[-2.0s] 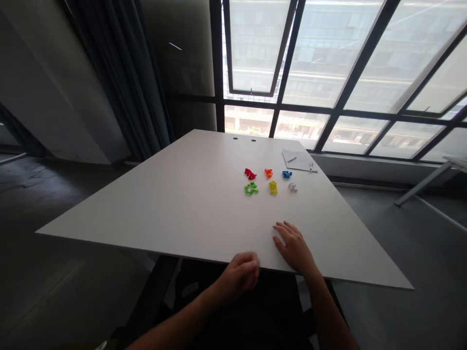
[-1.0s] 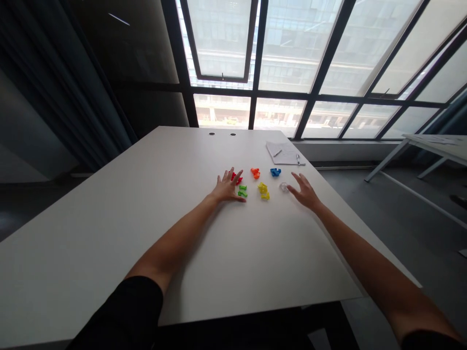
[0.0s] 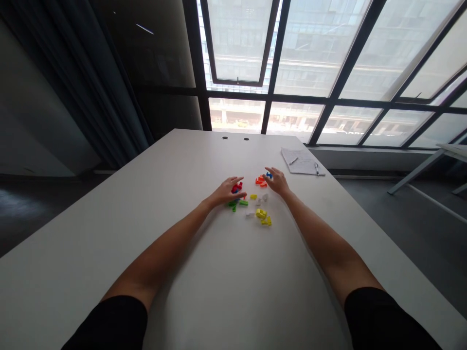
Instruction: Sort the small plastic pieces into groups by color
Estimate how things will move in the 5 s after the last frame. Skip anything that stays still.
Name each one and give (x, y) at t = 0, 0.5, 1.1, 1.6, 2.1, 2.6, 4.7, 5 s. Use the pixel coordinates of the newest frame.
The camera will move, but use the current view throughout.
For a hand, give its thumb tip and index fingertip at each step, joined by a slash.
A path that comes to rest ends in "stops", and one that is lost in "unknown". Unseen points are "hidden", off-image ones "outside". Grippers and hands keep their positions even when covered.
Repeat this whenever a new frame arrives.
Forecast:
pile of colorful plastic pieces: (252, 197) (248, 198) (243, 203) (239, 204) (240, 205) (243, 207) (212, 203) (196, 200)
left hand: (246, 196)/(244, 179) (248, 196)/(247, 184) (246, 196)/(247, 192) (239, 184)/(240, 179) (243, 219)/(238, 185) (246, 212)/(248, 194) (264, 247)/(268, 238) (237, 235)/(234, 235)
right hand: (263, 176)/(264, 171) (252, 181)/(249, 182) (244, 218)/(249, 190) (244, 193)/(250, 175) (241, 182)/(238, 182) (243, 223)/(246, 192) (217, 217)/(224, 186) (196, 203)/(207, 180)

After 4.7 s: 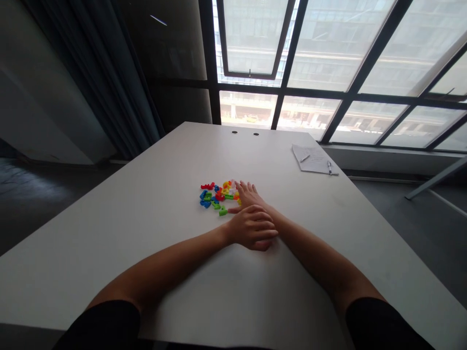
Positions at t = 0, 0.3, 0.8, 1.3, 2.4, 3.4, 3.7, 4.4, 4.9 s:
pile of colorful plastic pieces: (220, 196) (205, 193) (197, 189) (190, 185) (195, 189) stops
left hand: (272, 243)/(276, 235) (244, 229)/(241, 230) (232, 197)/(236, 189) (222, 178)/(216, 180) (244, 209)/(245, 210) (245, 213)/(251, 199) (249, 231)/(247, 200) (248, 232)/(250, 209) (248, 236)/(246, 205)
right hand: (225, 210)/(233, 180) (204, 196)/(216, 174) (259, 207)/(261, 193) (267, 209)/(267, 198) (274, 206)/(269, 207) (294, 195)/(287, 188) (264, 228)/(267, 196) (260, 236)/(262, 207) (259, 235)/(263, 206)

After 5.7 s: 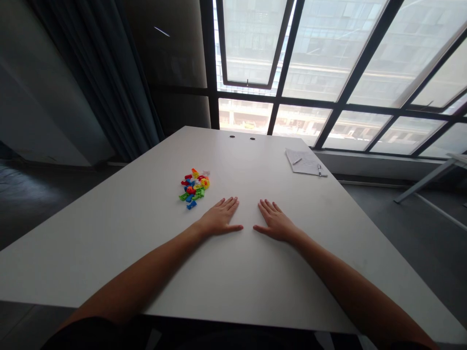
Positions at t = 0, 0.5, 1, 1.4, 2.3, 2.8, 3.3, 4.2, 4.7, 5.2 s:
pile of colorful plastic pieces: (195, 187) (195, 187) (195, 187) (195, 187) (195, 187) (195, 187) (195, 187) (198, 196) (233, 224) (253, 234)
red plastic piece: hidden hidden hidden hidden hidden hidden hidden hidden (232, 227) (252, 239)

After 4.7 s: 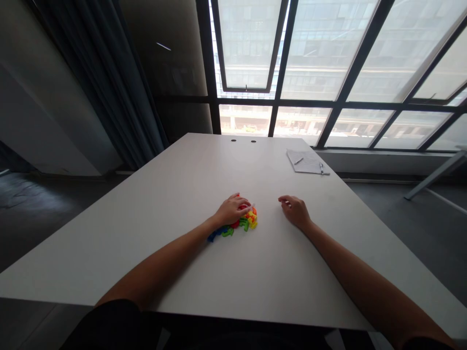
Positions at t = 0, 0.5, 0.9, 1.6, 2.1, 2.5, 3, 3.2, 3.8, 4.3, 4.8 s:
pile of colorful plastic pieces: (237, 223) (257, 231) (252, 233) stops
bunch of red plastic pieces: hidden hidden (247, 215) (245, 213) (241, 220) (237, 221) (230, 202) (232, 191) (250, 182) (254, 178) (254, 179)
red plastic piece: (236, 225) (255, 236) (255, 240) stops
left hand: (251, 207)/(251, 207) (268, 222)/(269, 216) (256, 207)/(259, 204) (245, 219)/(253, 216) (241, 216)/(247, 213) (235, 224)/(246, 219) (234, 204)/(236, 202) (237, 195)/(236, 190) (250, 187)/(254, 178) (254, 183)/(254, 169) (236, 199)/(241, 194)
right hand: (284, 202)/(279, 201) (281, 204)/(275, 204) (279, 205)/(274, 205) (264, 211)/(256, 207) (272, 210)/(265, 208) (266, 217)/(258, 215) (264, 217)/(258, 214) (264, 216)/(259, 214) (265, 216)/(259, 213) (267, 214)/(261, 213) (261, 216)/(261, 219)

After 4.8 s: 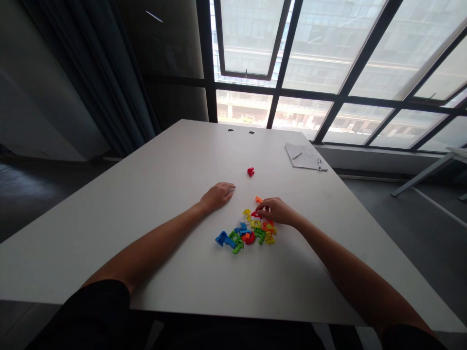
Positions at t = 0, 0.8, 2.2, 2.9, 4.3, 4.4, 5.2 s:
red plastic piece: (257, 214) (260, 186) (257, 173) stops
red plastic piece: (250, 238) (250, 238) (250, 238) (253, 235) (254, 175) stops
right hand: (257, 212)/(257, 214) (260, 188)/(261, 185) (267, 217)/(262, 217) (252, 240)/(248, 229) (273, 193)/(267, 188) (275, 197)/(268, 194) (275, 197)/(270, 198)

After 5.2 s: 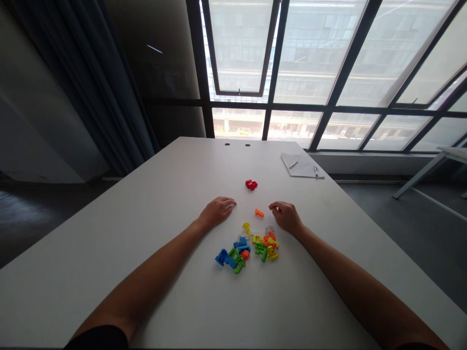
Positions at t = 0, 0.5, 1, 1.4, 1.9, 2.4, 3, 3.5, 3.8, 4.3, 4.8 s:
orange plastic piece: (259, 213) (260, 215) (265, 212) (268, 209) (268, 210) (265, 226) stops
yellow plastic piece: (257, 239) (257, 239) (257, 239) (257, 239) (257, 239) (257, 239) (258, 235) (249, 228) (254, 229) (253, 239) (253, 239)
orange plastic piece: hidden hidden (271, 237) (271, 237) (271, 237) (271, 237) (271, 237) (271, 237) (271, 237) (269, 236) (274, 226)
right hand: (274, 209)/(269, 210) (267, 217)/(258, 217) (269, 210)/(265, 210) (268, 211)/(267, 209) (269, 210)/(265, 204) (267, 221)/(260, 221) (264, 239)/(253, 235) (249, 226)/(247, 224) (257, 230)/(255, 227) (274, 240)/(274, 235) (279, 225)/(272, 224)

